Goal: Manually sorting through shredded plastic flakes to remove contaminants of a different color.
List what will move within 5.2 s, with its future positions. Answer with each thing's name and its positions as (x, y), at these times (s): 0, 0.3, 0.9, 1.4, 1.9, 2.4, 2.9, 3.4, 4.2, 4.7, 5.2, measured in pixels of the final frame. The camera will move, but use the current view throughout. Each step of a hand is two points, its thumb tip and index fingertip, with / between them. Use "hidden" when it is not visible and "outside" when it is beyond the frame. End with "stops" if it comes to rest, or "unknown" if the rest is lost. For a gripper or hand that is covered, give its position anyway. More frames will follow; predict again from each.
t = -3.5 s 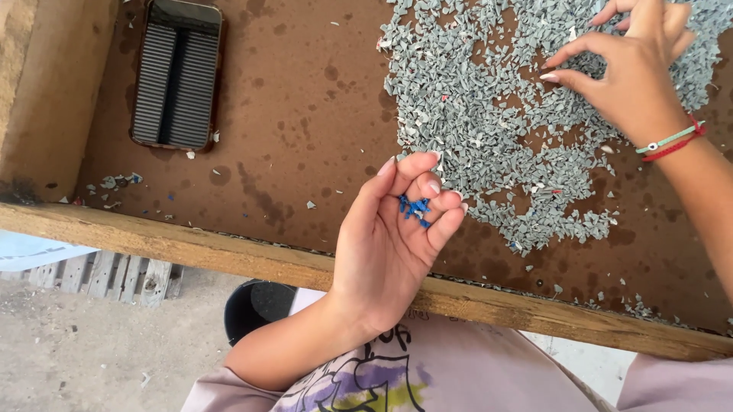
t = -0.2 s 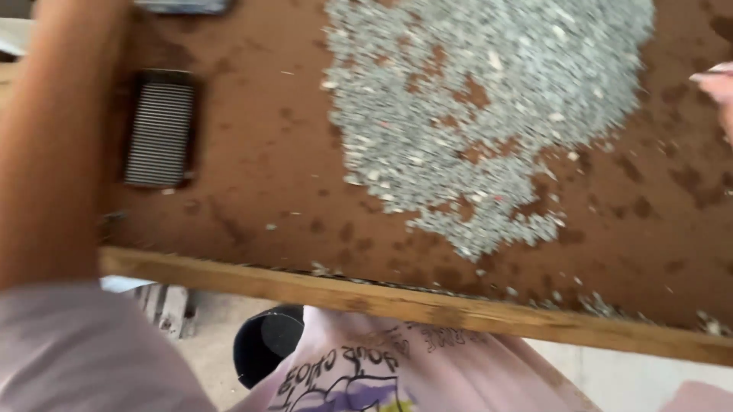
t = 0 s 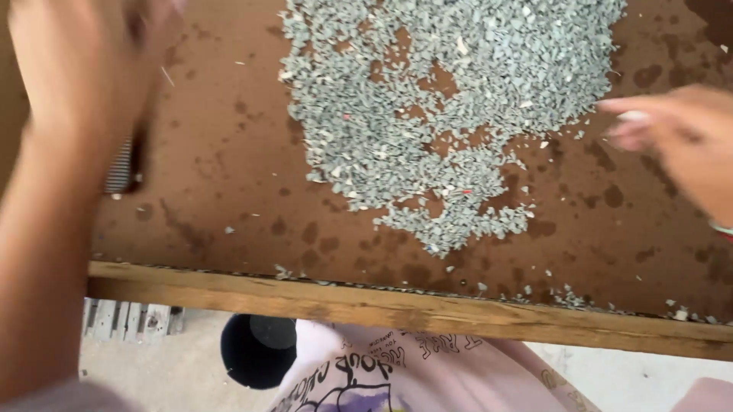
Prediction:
small blue plastic flake: hidden hidden hidden hidden hidden hidden (540, 287) (395, 228) (396, 229) (395, 231) (426, 243)
left hand: (185, 18)/(131, 76) (418, 248)/(386, 255) (444, 247)/(438, 237) (450, 258)/(437, 246) (453, 267)/(442, 253) (465, 239)/(494, 189) (527, 223)/(583, 220) (362, 179)/(405, 140) (360, 180)/(404, 140) (358, 183)/(405, 140) (399, 192)/(441, 155)
right hand: (631, 114)/(601, 104) (529, 175)/(510, 121) (563, 215)/(536, 137) (545, 218)/(521, 147) (526, 211)/(531, 152) (616, 153)/(576, 150) (553, 284)/(559, 265) (542, 172)/(533, 141) (550, 155)/(534, 137) (541, 160)/(530, 149) (602, 142)/(569, 141)

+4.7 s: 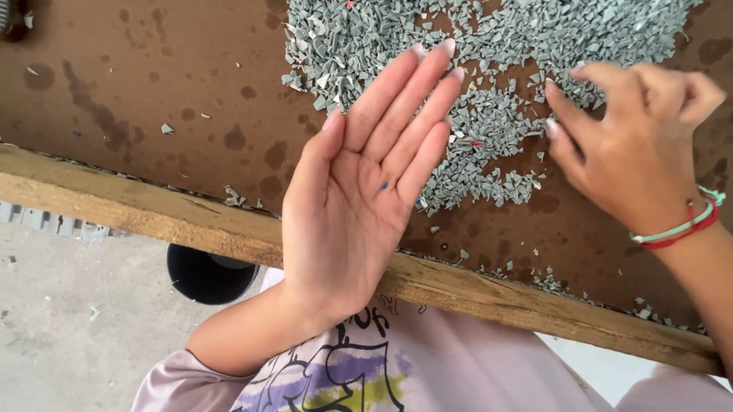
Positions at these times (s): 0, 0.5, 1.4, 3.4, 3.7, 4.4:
small blue plastic flake: (384, 185) (421, 204) (426, 209) (482, 243) (355, 173) (361, 156)
tiny grey-blue plastic flake: hidden hidden hidden (499, 210) (352, 133) (357, 123)
left hand: (341, 111)/(412, 57) (396, 132)/(457, 86) (397, 136)/(467, 88) (479, 164)/(551, 146) (311, 101)/(372, 48) (316, 96)/(376, 60)
right hand: (559, 114)/(549, 97) (651, 97)/(606, 92) (553, 92)/(570, 85) (686, 165)/(630, 153) (529, 113)/(526, 22) (478, 151)/(481, 33)

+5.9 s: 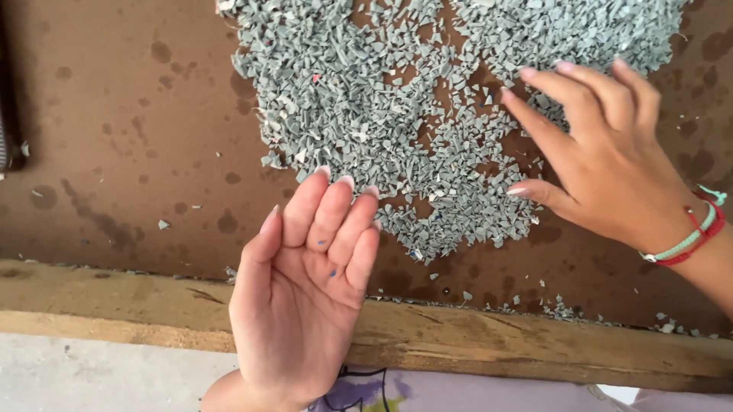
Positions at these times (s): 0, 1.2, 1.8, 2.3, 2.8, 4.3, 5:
tiny grey-blue plastic flake: (322, 243) (326, 247) (324, 246) (323, 250) (323, 250) (319, 257) (320, 260)
left hand: (275, 222)/(326, 178) (280, 223)/(335, 183) stops
right hand: (513, 201)/(511, 94) (509, 120)/(516, 102) (511, 104)/(502, 109) (493, 94)/(509, 94) (503, 92)/(516, 86) (490, 96)/(502, 90) (480, 102)/(497, 89)

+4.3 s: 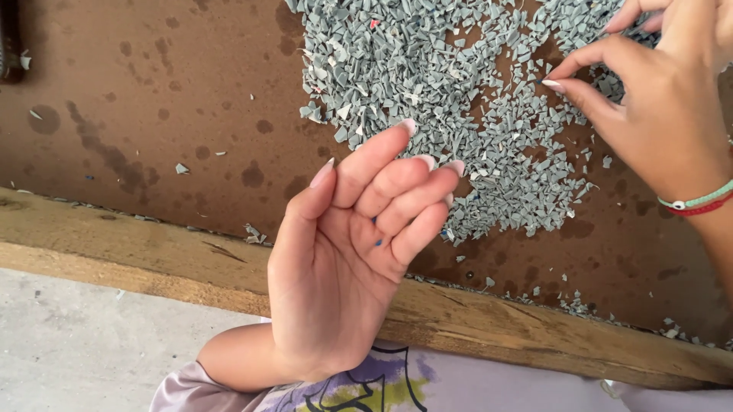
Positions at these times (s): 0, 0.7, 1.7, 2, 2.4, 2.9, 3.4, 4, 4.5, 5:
small blue plastic flake: (378, 243) (379, 246) (378, 246) (375, 245) (374, 245) (375, 246) (374, 247) (376, 244) (418, 242) (411, 244)
tiny grey-blue plastic flake: (373, 220) (375, 223) (374, 222) (371, 223) (370, 223) (370, 223) (370, 224) (372, 222) (415, 221) (408, 220)
left hand: (330, 173)/(406, 135) (331, 176)/(410, 141) (330, 174)/(409, 138) (325, 173)/(408, 136) (325, 173)/(407, 137) (324, 172)/(408, 140) (324, 174)/(409, 139) (327, 172)/(412, 137) (382, 166)/(460, 117) (369, 170)/(445, 114)
right hand: (550, 73)/(566, 67) (540, 77)/(563, 65) (546, 77)/(565, 69) (551, 77)/(568, 60) (542, 76)/(560, 68) (544, 74)/(564, 67) (543, 71)/(560, 67) (536, 74)/(558, 68) (581, 64)/(600, 47) (555, 74)/(569, 64)

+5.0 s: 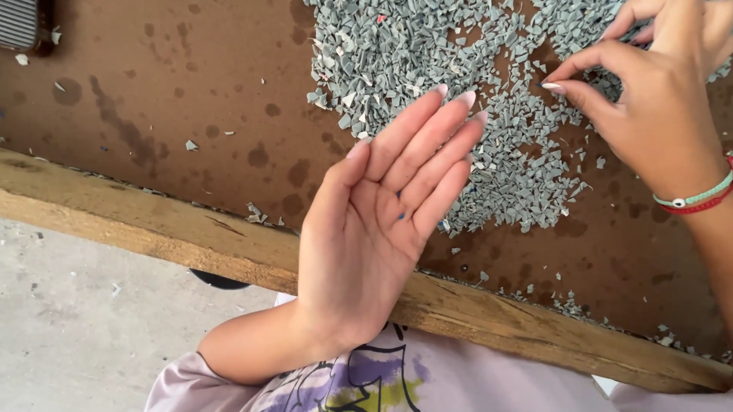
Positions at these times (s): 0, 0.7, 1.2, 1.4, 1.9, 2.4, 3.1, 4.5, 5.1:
small blue plastic flake: (401, 216) (394, 216) (393, 216) (392, 214) (471, 241) (473, 250) hidden hidden hidden
tiny dark plastic flake: hidden hidden (538, 85) (545, 83) (503, 204) hidden hidden hidden hidden
dark blue plastic flake: hidden hidden hidden hidden hidden hidden (636, 82) (636, 82) (602, 103)
left hand: (364, 142)/(437, 97) (356, 142)/(431, 97) (354, 142)/(429, 97) (354, 142)/(425, 94) (452, 163)/(524, 133) (459, 163)/(537, 137) (363, 144)/(392, 159) (357, 148)/(386, 169) (365, 148)/(395, 169)
right hand: (547, 77)/(560, 68) (537, 80)/(555, 66) (542, 80)/(558, 72) (546, 78)/(564, 69) (519, 193)/(520, 179) (720, 116)/(672, 123) (580, 247)/(555, 150) (614, 204)/(605, 105) (605, 100)/(622, 100)

